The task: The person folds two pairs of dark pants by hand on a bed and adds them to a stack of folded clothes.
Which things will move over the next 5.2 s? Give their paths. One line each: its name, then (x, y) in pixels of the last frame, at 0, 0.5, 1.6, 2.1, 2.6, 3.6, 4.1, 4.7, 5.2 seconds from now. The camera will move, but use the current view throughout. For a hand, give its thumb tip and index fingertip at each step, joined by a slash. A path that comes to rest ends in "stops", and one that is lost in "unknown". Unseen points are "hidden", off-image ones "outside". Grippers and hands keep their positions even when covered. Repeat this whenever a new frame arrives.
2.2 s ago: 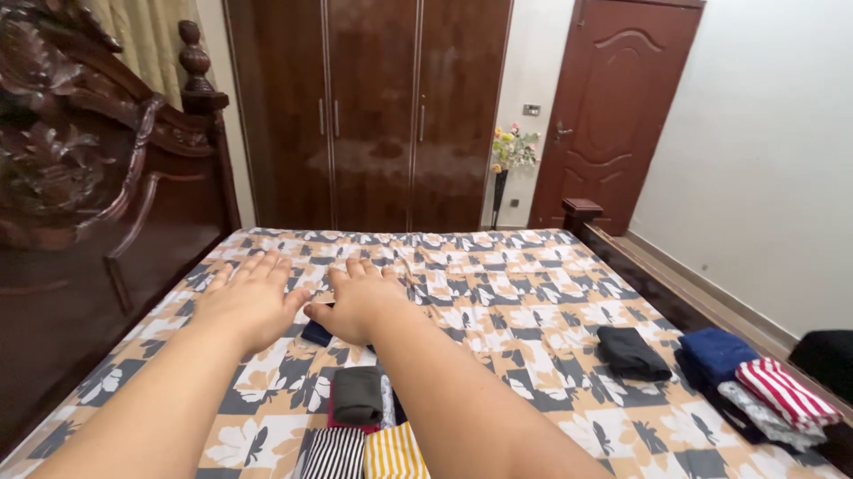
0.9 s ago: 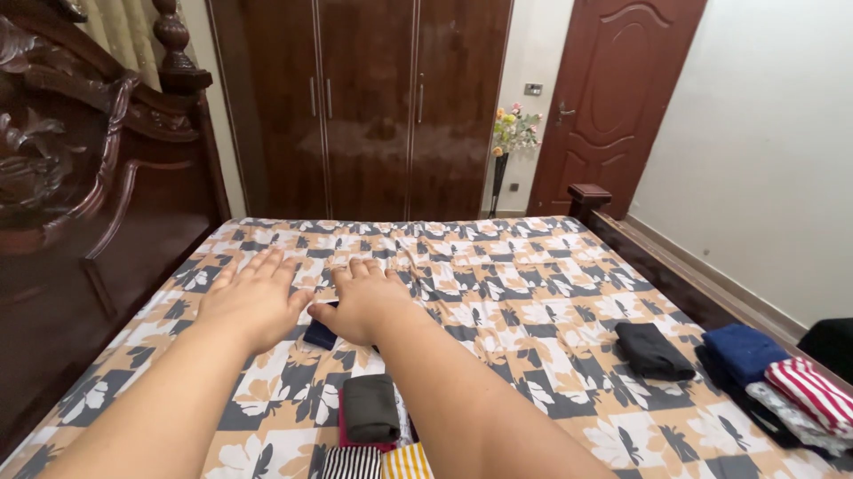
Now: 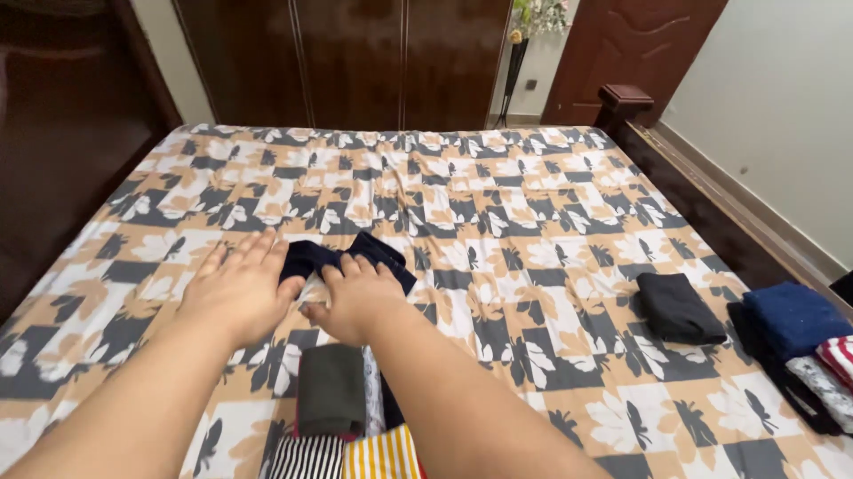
dark navy jeans: (340, 258) (340, 258) (314, 275) (344, 267) (317, 168) hidden hidden hidden hidden
left hand: (295, 279)/(277, 237) (320, 281)/(311, 249) (340, 304)/(335, 281) (322, 271)/(315, 243) (296, 134)/(260, 68) unknown
right hand: (305, 309)/(328, 265) (322, 314)/(334, 280) (352, 315)/(358, 324) (349, 272)/(362, 270) (319, 56)/(336, 67) unknown

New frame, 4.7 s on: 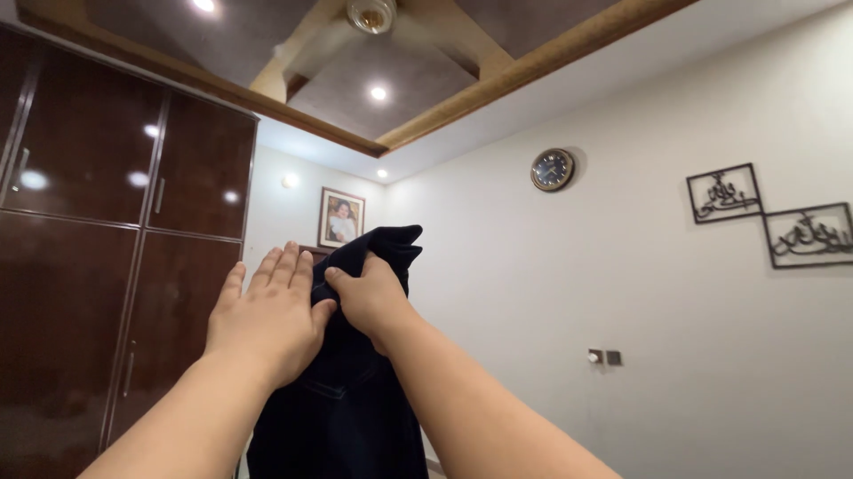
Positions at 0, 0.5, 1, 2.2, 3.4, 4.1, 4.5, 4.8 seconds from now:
dark navy jeans: (336, 399) (303, 408) (311, 409) (347, 427) (340, 405) outside stops
left hand: (327, 300)/(300, 251) (298, 303)/(281, 248) (310, 291)/(299, 241) (351, 338)/(343, 295) (345, 310)/(346, 309) (350, 345)/(349, 323) (363, 379)/(352, 351) (370, 401)/(355, 371)
right hand: (328, 270)/(337, 258) (317, 254)/(336, 255) (331, 235)/(357, 234) (372, 331)/(360, 316) (384, 320)/(385, 315) (373, 370)/(371, 365) (369, 403)/(379, 375) (371, 420)/(381, 389)

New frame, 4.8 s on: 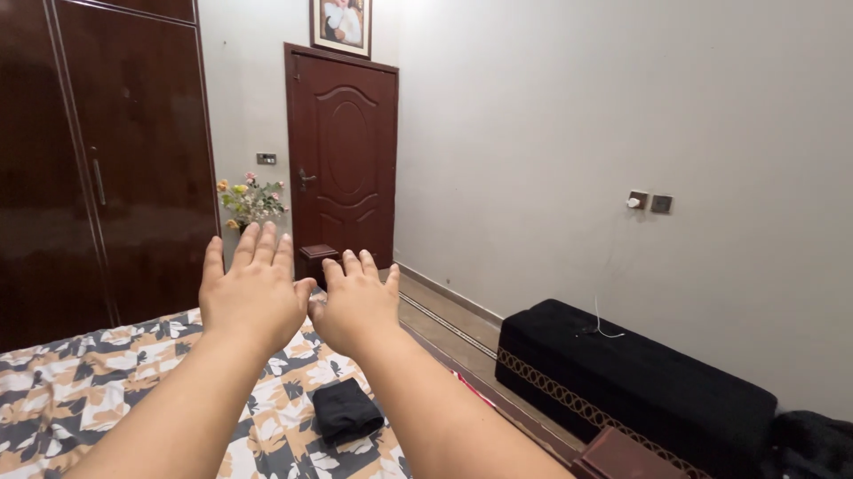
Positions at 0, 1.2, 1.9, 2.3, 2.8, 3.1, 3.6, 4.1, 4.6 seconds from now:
left hand: (307, 279)/(283, 233) (301, 459)/(279, 399) outside/(351, 450) outside/(373, 443) outside/(401, 432) outside/(394, 441) outside/(390, 439) (408, 455)/(383, 420) (399, 451)/(379, 417)
right hand: (313, 303)/(332, 258) (314, 465)/(352, 409) outside/(409, 465) outside/(430, 457) outside/(456, 446) outside/(450, 454) outside/(445, 455) (420, 475)/(434, 439) (410, 466)/(426, 434)

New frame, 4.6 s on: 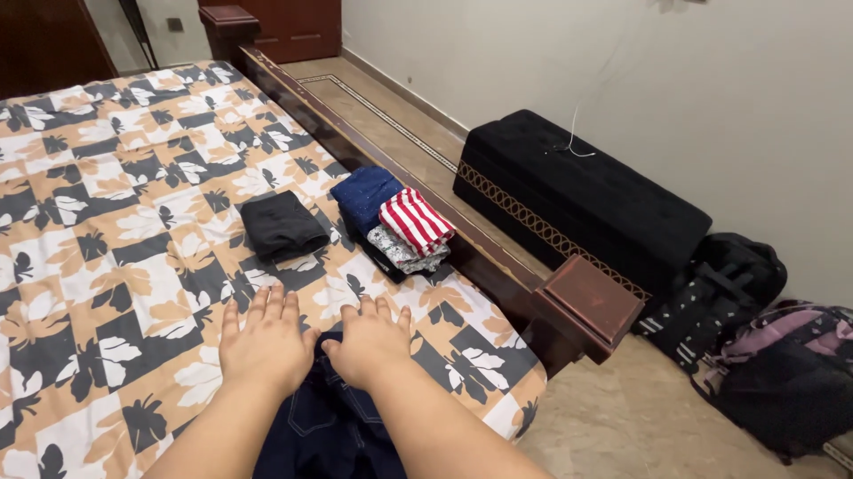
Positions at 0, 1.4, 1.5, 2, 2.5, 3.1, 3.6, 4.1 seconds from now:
dark navy jeans: (327, 428) (327, 428) (327, 428) (330, 430) (320, 425) (263, 299) (63, 83) outside
left hand: (314, 331)/(289, 291) (341, 364)/(320, 340) (344, 367)/(323, 344) (349, 372)/(328, 354) (337, 332)/(302, 337) (233, 188)/(223, 185) outside unknown
right hand: (326, 347)/(349, 307) (345, 367)/(354, 349) (347, 370)/(357, 347) (351, 370)/(380, 350) (327, 347)/(330, 354) (276, 218)/(281, 188) outside unknown

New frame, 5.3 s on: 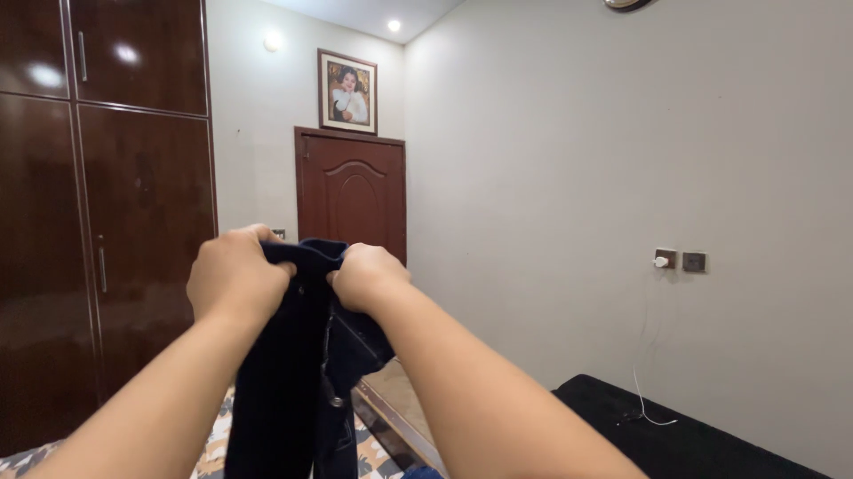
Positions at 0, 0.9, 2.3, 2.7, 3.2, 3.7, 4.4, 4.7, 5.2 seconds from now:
dark navy jeans: (296, 379) (319, 383) (303, 390) (306, 392) (326, 380) (366, 373) (461, 403) (479, 361) outside
left hand: (288, 267)/(275, 244) (300, 262)/(311, 266) (261, 278)/(288, 258) (316, 304)/(323, 272) (335, 260)/(343, 234) (357, 238)/(358, 214) (408, 325)/(410, 299) (384, 306)/(386, 292) outside/(182, 462)
right hand: (327, 280)/(350, 269) (346, 270)/(338, 246) (320, 305)/(325, 290) (309, 307)/(320, 288) (347, 365)/(351, 327) (409, 398)/(418, 380) (499, 410)/(496, 402) (512, 351)/(505, 334) outside

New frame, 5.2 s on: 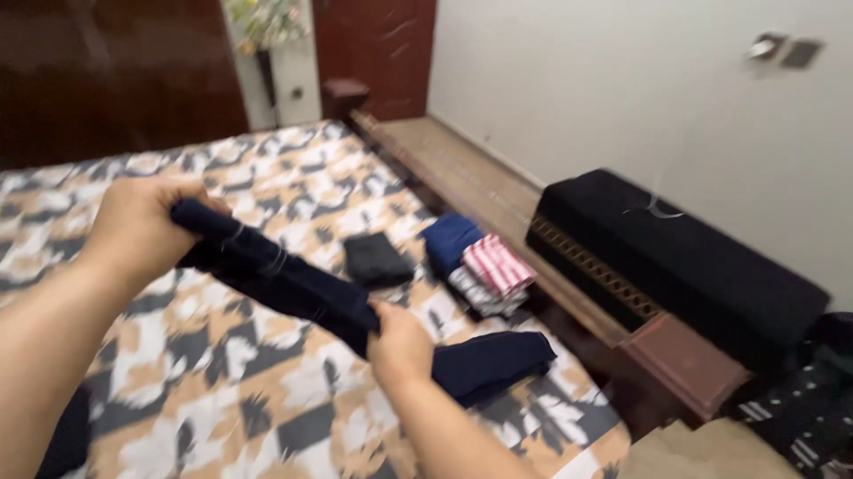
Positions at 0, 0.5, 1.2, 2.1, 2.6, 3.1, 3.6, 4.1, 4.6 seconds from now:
dark navy jeans: (349, 317) outside outside stops
left hand: (200, 227)/(217, 208) outside outside/(115, 450) (242, 459)/(196, 410) (323, 472)/(267, 422) outside/(309, 451) (361, 457)/(313, 406) (356, 426)/(316, 377) (383, 397)/(344, 356)
right hand: (376, 332)/(370, 301) outside outside/(211, 441) outside/(284, 407) outside/(358, 414) outside/(399, 429) (383, 466)/(388, 395) (375, 434)/(386, 371) (397, 399)/(401, 347)

